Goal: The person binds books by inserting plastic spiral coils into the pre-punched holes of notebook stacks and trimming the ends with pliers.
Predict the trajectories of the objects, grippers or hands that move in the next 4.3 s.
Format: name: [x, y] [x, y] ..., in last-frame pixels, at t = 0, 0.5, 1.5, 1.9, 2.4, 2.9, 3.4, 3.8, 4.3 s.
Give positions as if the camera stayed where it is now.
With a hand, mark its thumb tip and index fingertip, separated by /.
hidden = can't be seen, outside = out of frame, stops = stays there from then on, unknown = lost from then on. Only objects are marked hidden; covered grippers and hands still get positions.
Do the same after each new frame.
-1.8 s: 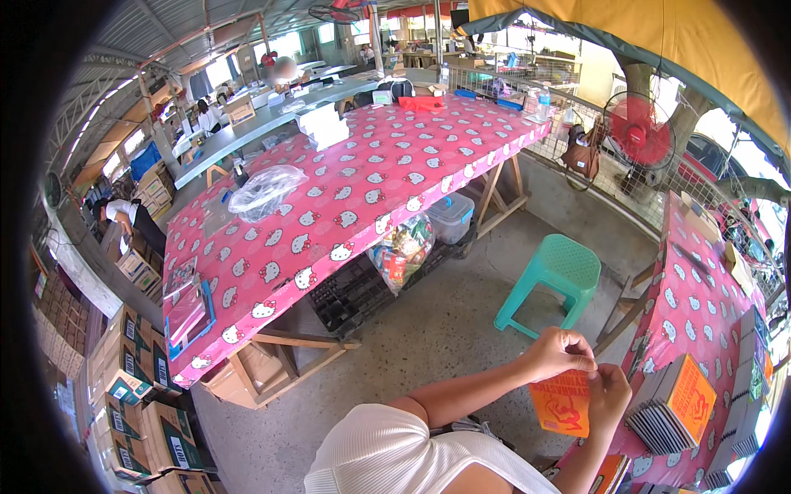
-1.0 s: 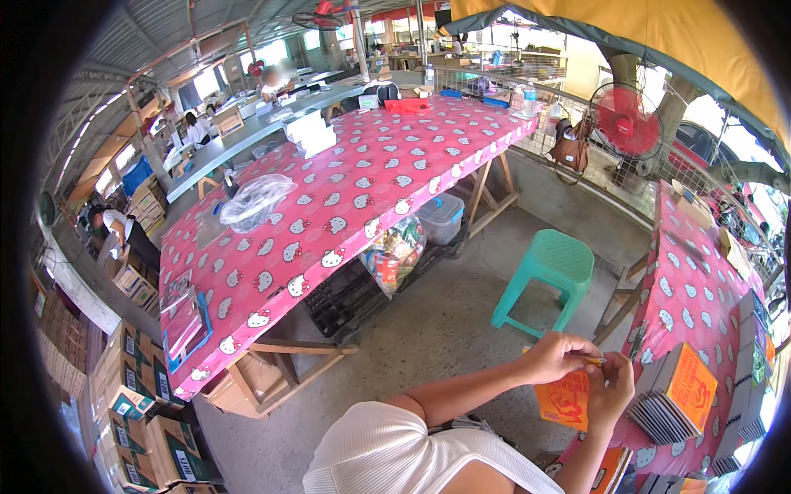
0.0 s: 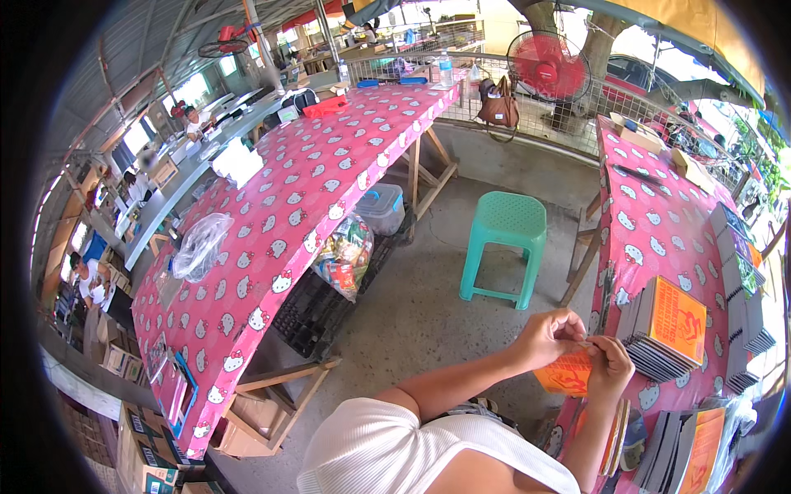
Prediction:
orange gymnastics notebook: [565, 373] [529, 362] [499, 336] [467, 327] [465, 337] [469, 344] [569, 375] [695, 320] [673, 319]
left hand: [580, 345]/[579, 332] [546, 327]/[540, 316] [509, 300]/[506, 288] [470, 297]/[467, 290] [467, 310]/[467, 303] [474, 314]/[474, 307] [579, 347]/[584, 335] [636, 242]/[644, 245] [649, 252]/[648, 256]
right hand: [592, 347]/[593, 339] [556, 325]/[557, 319] [495, 366]/[502, 344] [456, 416]/[445, 408] [476, 417]/[458, 406] [546, 461]/[529, 440] [575, 389]/[595, 345] [706, 356]/[716, 357] [689, 350]/[708, 348]

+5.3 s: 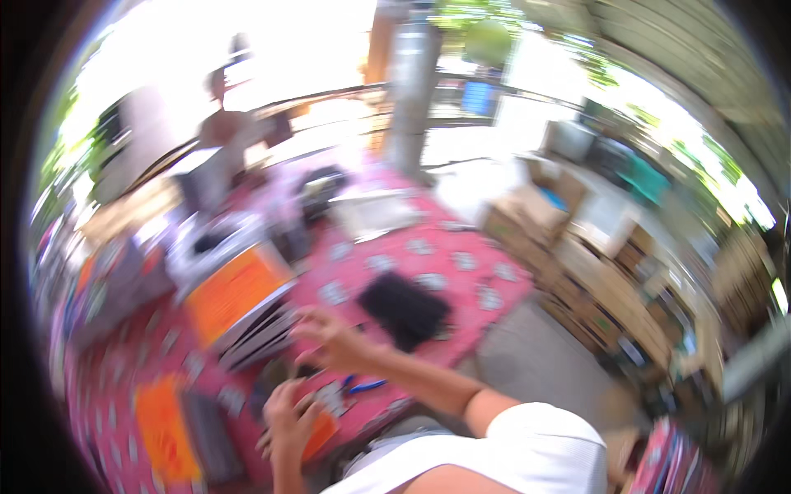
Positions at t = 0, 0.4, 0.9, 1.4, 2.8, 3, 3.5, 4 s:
orange gymnastics notebook: [237, 293] [237, 293] [237, 293] [237, 293] [237, 293] [237, 293] [240, 289] [252, 375]
left hand: [319, 405]/[303, 384] [349, 401]/[341, 381] [346, 394]/[338, 388] [316, 363]/[324, 362] [323, 364]/[319, 355] [312, 392]/[306, 379] [251, 417]/[247, 407] [237, 403]/[227, 393]
right hand: [307, 358]/[301, 333] [380, 397]/[380, 374] [374, 401]/[377, 381] [376, 399]/[378, 383] [375, 396]/[377, 378] [379, 373]/[389, 353] [243, 333]/[230, 311] [303, 380]/[292, 360]

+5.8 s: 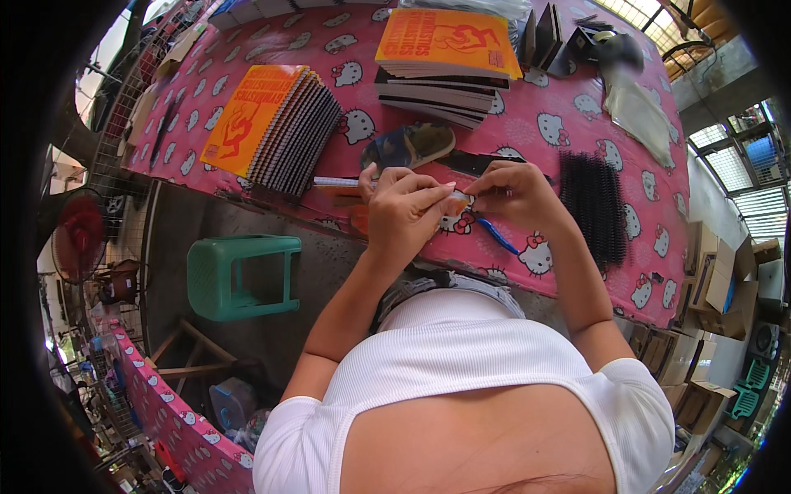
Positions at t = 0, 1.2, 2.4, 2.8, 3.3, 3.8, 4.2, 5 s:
orange gymnastics notebook: [377, 189] [390, 200] [413, 180] [412, 180] [342, 171] [357, 187] [356, 184] [251, 115]
blue slipper: [408, 147] [398, 140] [387, 141] [363, 153] [402, 153] stops
blue-handled pliers: [493, 231] [493, 231] [493, 231] [493, 231] [490, 221] [435, 237] [427, 241] [484, 227]
black spiral coil: [488, 194] [484, 195] [416, 165] [416, 165] [361, 155] [406, 187] [408, 183] [277, 118]
left hand: [448, 198]/[449, 184] [440, 201]/[421, 188] [366, 180]/[342, 166] [340, 182]/[326, 165] [307, 214]/[281, 210] [398, 220]/[377, 217] [406, 221]/[384, 221] [203, 135]/[199, 142]
right hand: [477, 203]/[468, 188] [433, 153]/[430, 123] [420, 157]/[404, 132] [412, 135]/[405, 121] [497, 233]/[504, 199] [450, 254]/[449, 219] [442, 250]/[436, 226] [517, 72]/[531, 63]

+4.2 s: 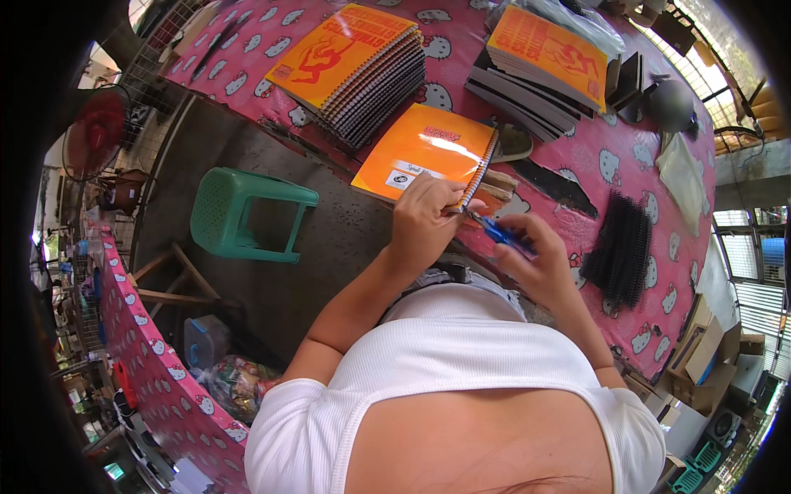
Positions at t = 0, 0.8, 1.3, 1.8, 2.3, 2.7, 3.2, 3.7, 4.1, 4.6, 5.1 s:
orange gymnastics notebook: [426, 154] [341, 49] stops
orange gymnastics notebook: [549, 54] [549, 54] [604, 65] [471, 173] [464, 177] [467, 167] [465, 166] [461, 184] [461, 173] stops
blue slipper: [509, 143] [509, 143] [509, 143] [509, 143] [509, 143] [509, 143] [509, 143] [509, 143] [509, 143] [509, 143] [480, 134]
blue-handled pliers: [499, 232] [553, 236] stops
black spiral coil: [480, 170] [372, 62] stops
black spiral coil: hidden hidden hidden hidden hidden [617, 197] [562, 195] [551, 212] [548, 202] stops
left hand: [476, 207]/[459, 200] [272, 55]/[264, 61] [312, 49]/[282, 29] [439, 155]/[415, 108] [451, 176]/[387, 117] [517, 188]/[530, 164] [518, 184]/[521, 172] [505, 219]/[507, 209] [518, 199]/[515, 179] [516, 195]/[507, 184] [503, 190]/[498, 169]
right hand: [503, 245]/[501, 220] [602, 106]/[614, 102] [623, 97]/[645, 101] [507, 213]/[516, 190] [588, 199]/[606, 194] [617, 193]/[619, 184] [540, 210]/[543, 179] [536, 217]/[535, 200] [542, 206]/[539, 192] [534, 192]/[540, 180] [507, 152]/[506, 132]

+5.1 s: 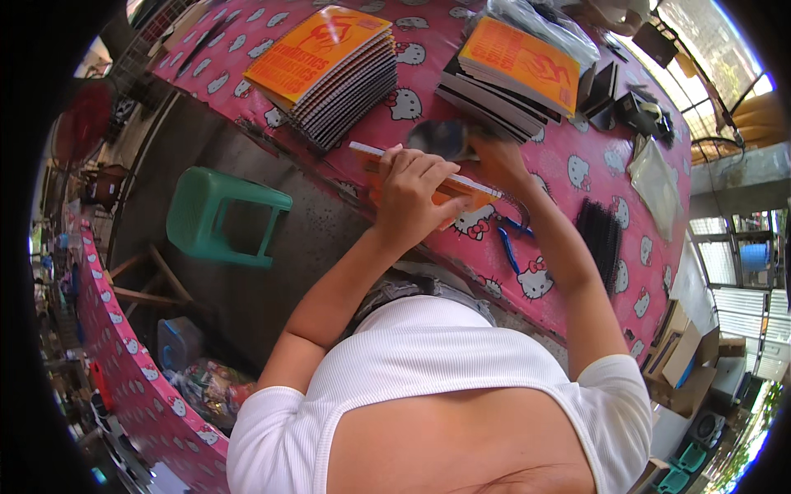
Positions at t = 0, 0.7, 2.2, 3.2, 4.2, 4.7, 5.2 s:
orange gymnastics notebook: [423, 177] [422, 174] [430, 182] [390, 111] [403, 154] [427, 16] [320, 61]
blue slipper: [445, 140] [546, 182] [455, 115] hidden hidden [449, 146] [449, 146]
blue-handled pliers: [510, 238] [510, 238] hidden [509, 246] [489, 258] [498, 266] [498, 266]
black spiral coil: [507, 199] [490, 193] [440, 165] [448, 119] [454, 178] [395, 132] [345, 98]
left hand: [463, 193]/[458, 171] [461, 188]/[452, 169] [380, 149]/[378, 136] [397, 175]/[386, 153] [428, 207]/[424, 201] [222, 106]/[232, 89] [231, 75]/[257, 70]
right hand: [473, 158]/[472, 137] [509, 183]/[508, 154] [442, 146]/[428, 123] [501, 260]/[520, 235] [484, 267]/[495, 245] [480, 3]/outside [377, 32]/[394, 18]

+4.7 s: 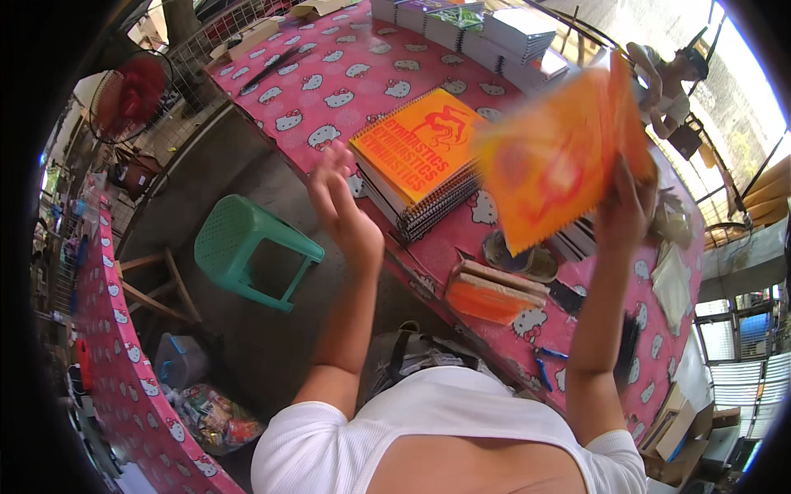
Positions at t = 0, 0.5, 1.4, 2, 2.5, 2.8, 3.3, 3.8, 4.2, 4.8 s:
orange gymnastics notebook: [562, 154] [428, 143] stops
orange gymnastics notebook: [597, 190] [597, 190] [542, 278] [482, 279] [492, 271] [496, 273] [493, 270] [496, 276] [494, 272] [504, 279]
black spiral coil: [496, 244] [450, 194] [461, 167] stops
black spiral coil: hidden hidden hidden hidden [571, 305] [575, 303] [570, 309] [578, 321] [568, 315] [577, 320]
left hand: [345, 174]/[347, 151] [329, 124]/[354, 126] [507, 265]/[504, 250] [480, 290]/[442, 230] [536, 311]/[555, 288] [545, 307]/[552, 300] [548, 312]/[553, 303] [539, 304]/[550, 289] [540, 305]/[546, 296] [540, 306]/[544, 283]
right hand: [608, 159]/[613, 149] [487, 132]/[502, 120] [550, 302]/[554, 292] [542, 312]/[556, 290] [565, 302]/[569, 294] [559, 303]/[559, 295] [555, 309]/[552, 304] [565, 311]/[569, 301] [560, 311]/[568, 299] [535, 271]/[539, 255]

